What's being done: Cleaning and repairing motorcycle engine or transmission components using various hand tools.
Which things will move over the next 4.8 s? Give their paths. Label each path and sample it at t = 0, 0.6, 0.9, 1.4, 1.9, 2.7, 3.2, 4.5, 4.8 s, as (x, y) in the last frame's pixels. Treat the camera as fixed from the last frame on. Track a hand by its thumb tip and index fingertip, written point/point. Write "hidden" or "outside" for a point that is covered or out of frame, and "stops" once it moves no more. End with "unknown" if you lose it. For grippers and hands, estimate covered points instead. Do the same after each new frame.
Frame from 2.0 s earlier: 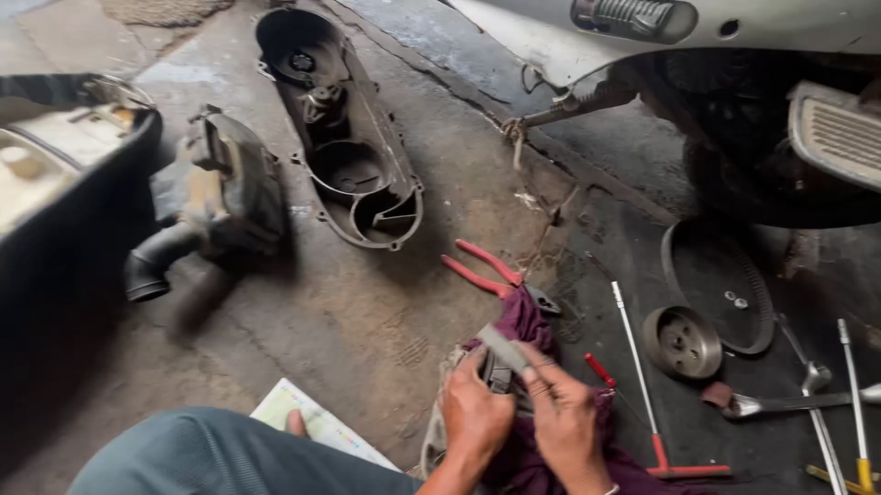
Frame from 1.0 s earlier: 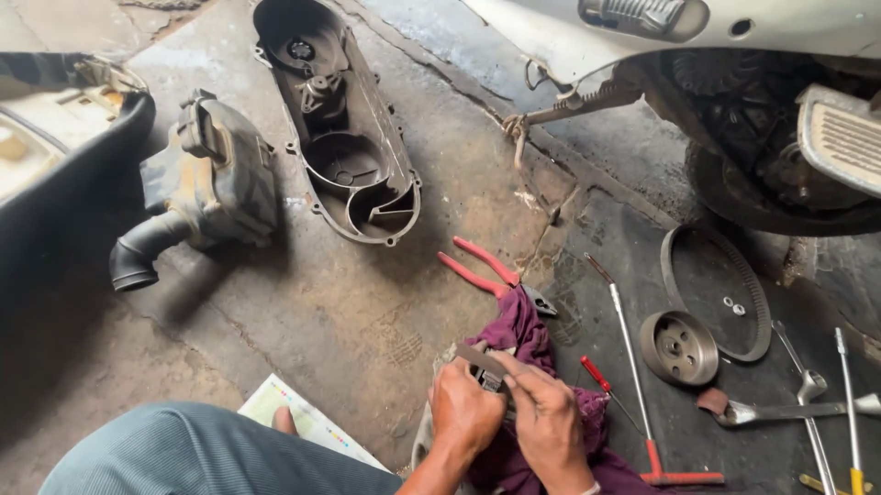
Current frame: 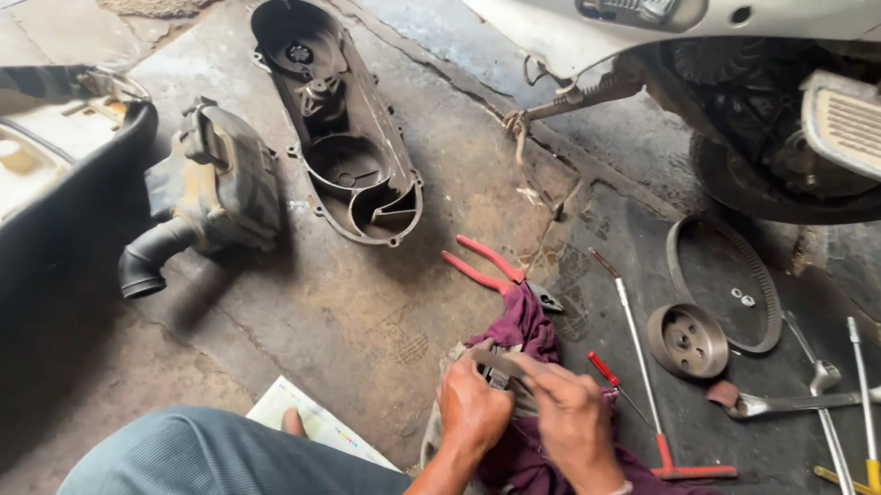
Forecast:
flat grey hacksaw blade piece: (500, 364) (503, 365) (502, 361) (501, 366) (501, 357) (514, 355) (513, 375) (563, 372) (543, 360)
left hand: (506, 378)/(487, 338) (506, 373)/(486, 337) (506, 374)/(487, 337) (508, 378)/(488, 338) (517, 379)/(492, 351) (522, 374)/(487, 336) (531, 385)/(491, 343) (521, 400)/(484, 339) (523, 392)/(486, 343)
right hand: (526, 377)/(509, 351) (531, 379)/(511, 353) (529, 378)/(516, 354) (525, 380)/(512, 355) (527, 379)/(521, 354) (537, 381)/(533, 356) (532, 387)/(529, 358) (573, 357)/(558, 341) (541, 377)/(538, 351)

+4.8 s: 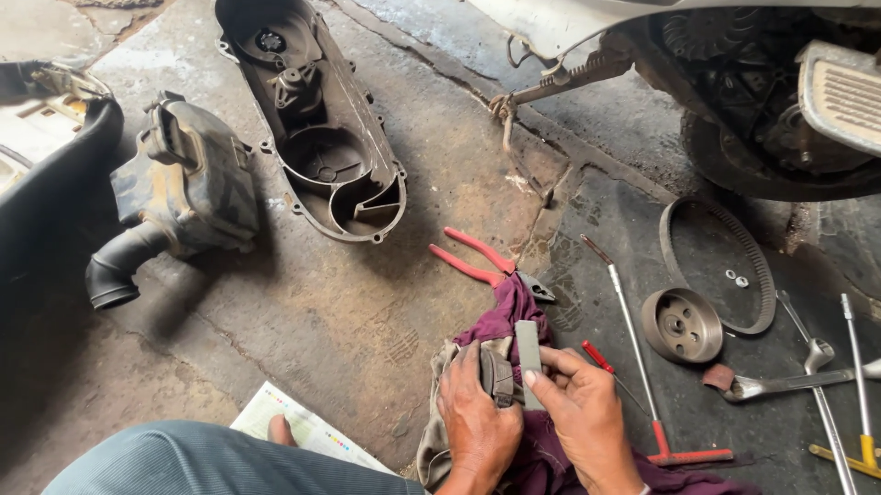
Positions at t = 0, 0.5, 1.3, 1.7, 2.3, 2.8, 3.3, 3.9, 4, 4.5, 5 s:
flat grey hacksaw blade piece: (530, 360) (491, 350) (490, 353) (559, 343) (499, 355) (488, 349) (497, 363) (500, 377) (502, 376) (497, 359) (497, 348)
left hand: (511, 393)/(471, 345) (515, 381)/(468, 343) (514, 381)/(475, 346) (501, 402)/(469, 345) (511, 391)/(468, 344) (514, 376)/(469, 343) (518, 381)/(476, 340) (520, 397)/(479, 357) (517, 394)/(478, 355) (521, 382)/(483, 344) (521, 379)/(478, 343)
right hand: (528, 379)/(525, 350) (510, 370)/(503, 339) (514, 378)/(506, 351) (562, 361)/(558, 355) (512, 383)/(519, 358) (508, 368)/(507, 352) (513, 375)/(513, 363) (517, 387)/(516, 378) (522, 397)/(515, 382) (519, 374)/(515, 362) (523, 378)/(520, 369)

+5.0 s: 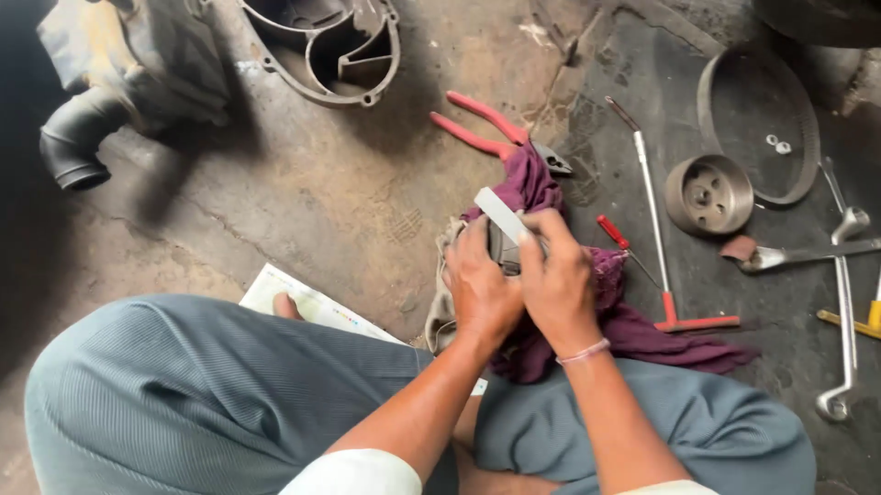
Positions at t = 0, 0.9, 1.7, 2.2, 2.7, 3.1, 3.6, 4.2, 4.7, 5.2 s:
flat grey hacksaw blade piece: (504, 219) (509, 225) (514, 243) (518, 212) (506, 231) (507, 200) (514, 221) (509, 223) (569, 190) (536, 205)
round metal clutch shoe assembly: (501, 249) (499, 253) (500, 258) (492, 244) (490, 244) (489, 226) (496, 235) (490, 242) (482, 244) (509, 265)
left hand: (529, 252)/(484, 216) (526, 257)/(484, 219) (529, 262)/(484, 214) (531, 253)/(460, 213) (524, 253)/(462, 210) (524, 237)/(463, 197) (532, 245)/(467, 200) (526, 255)/(472, 212) (510, 261)/(454, 210) (489, 236)/(494, 213)
right hand: (530, 248)/(528, 240) (529, 263)/(531, 254) (532, 255)/(532, 248) (539, 237)/(538, 219) (519, 249)/(518, 233) (520, 241)/(524, 224) (524, 254)/(526, 236) (520, 261)/(524, 248) (573, 218)/(574, 205) (541, 230)/(543, 217)

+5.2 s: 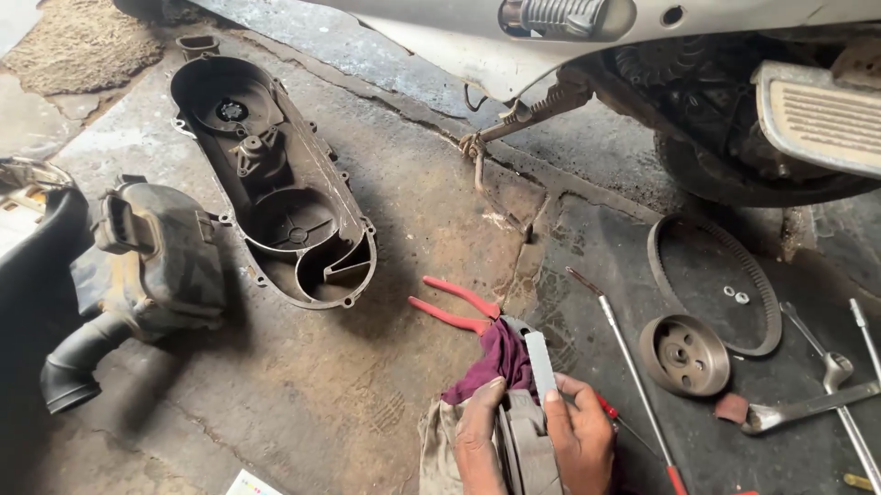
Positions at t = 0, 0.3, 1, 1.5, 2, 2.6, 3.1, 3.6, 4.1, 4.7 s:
flat grey hacksaw blade piece: (542, 368) (543, 366) (506, 375) (556, 361) (597, 371) (656, 369) (616, 377) (576, 374) (517, 399) (542, 375)
round metal clutch shoe assembly: (524, 443) (526, 437) (515, 442) (537, 486) outside outside outside (501, 446) (481, 451) (475, 446)
left hand: (498, 413)/(500, 386) (506, 412)/(500, 382) (528, 456)/(483, 381) (579, 482)/(498, 393) (553, 472)/(550, 440) outside (527, 464)/(564, 442) (445, 394)/(483, 388) (446, 411)/(452, 396) (516, 464)/(440, 408)
right hand: (552, 397)/(552, 380) (553, 395)/(555, 379) (520, 419)/(499, 412) (550, 386)/(529, 384) (596, 375)/(573, 371) (657, 371)/(631, 364) (631, 369)/(603, 362) (576, 388)/(558, 383) (502, 432)/(489, 424) (532, 409)/(517, 392)

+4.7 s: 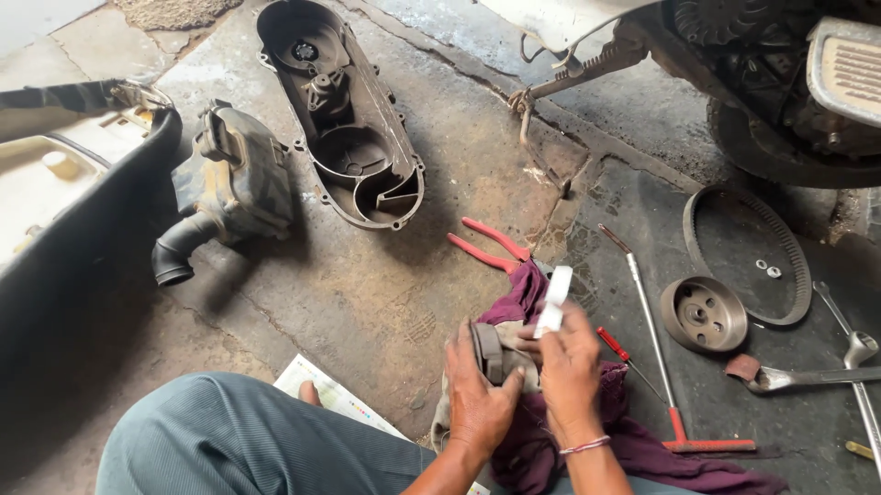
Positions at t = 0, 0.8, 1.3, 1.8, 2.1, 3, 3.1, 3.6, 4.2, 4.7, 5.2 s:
flat grey hacksaw blade piece: (553, 301) (491, 325) (483, 312) (495, 320) (492, 319) (489, 316) (481, 306) (494, 317) (493, 313) (498, 332) (518, 294)
round metal clutch shoe assembly: (487, 355) (492, 348) (492, 346) (497, 344) (495, 342) (496, 344) (491, 341) (491, 342) (490, 340) (496, 355) (504, 325)
left hand: (521, 373)/(460, 321) (515, 350)/(473, 314) (519, 354)/(476, 316) (514, 359)/(477, 312) (512, 352)/(480, 306) (516, 348)/(477, 307) (519, 348)/(473, 312) (514, 349)/(468, 308) (518, 346)/(466, 309) (526, 357)/(471, 318) (533, 345)/(475, 299)
right hand: (541, 328)/(529, 314) (512, 342)/(503, 317) (510, 334)/(499, 310) (515, 330)/(505, 308) (515, 330)/(503, 305) (508, 327)/(499, 304) (507, 331)/(497, 308) (513, 338)/(508, 312) (513, 343)/(511, 317) (517, 348)/(514, 326) (528, 313)/(526, 290)

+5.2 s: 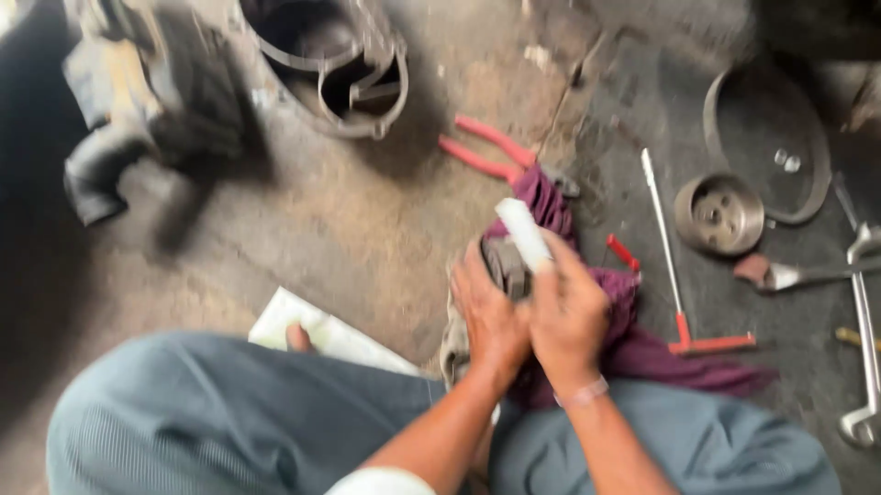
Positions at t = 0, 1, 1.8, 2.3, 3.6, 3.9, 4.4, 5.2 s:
flat grey hacksaw blade piece: (526, 235) (512, 253) (509, 252) (506, 237) (519, 280) (512, 284) (512, 248) (516, 266)
round metal clutch shoe assembly: (505, 268) (501, 275) (504, 286) (506, 280) (511, 297) (510, 299) (512, 287) (509, 295)
left hand: (537, 288)/(471, 240) (541, 281)/(471, 240) (538, 295)/(480, 251) (541, 293)/(484, 239) (539, 304)/(484, 250) stops
right hand: (538, 257)/(535, 230) (531, 273)/(528, 247) (531, 268)/(526, 247) (535, 267)/(528, 248) (543, 295)/(536, 271) (542, 296)/(534, 274) (543, 268)/(536, 247) (542, 278)/(532, 255)

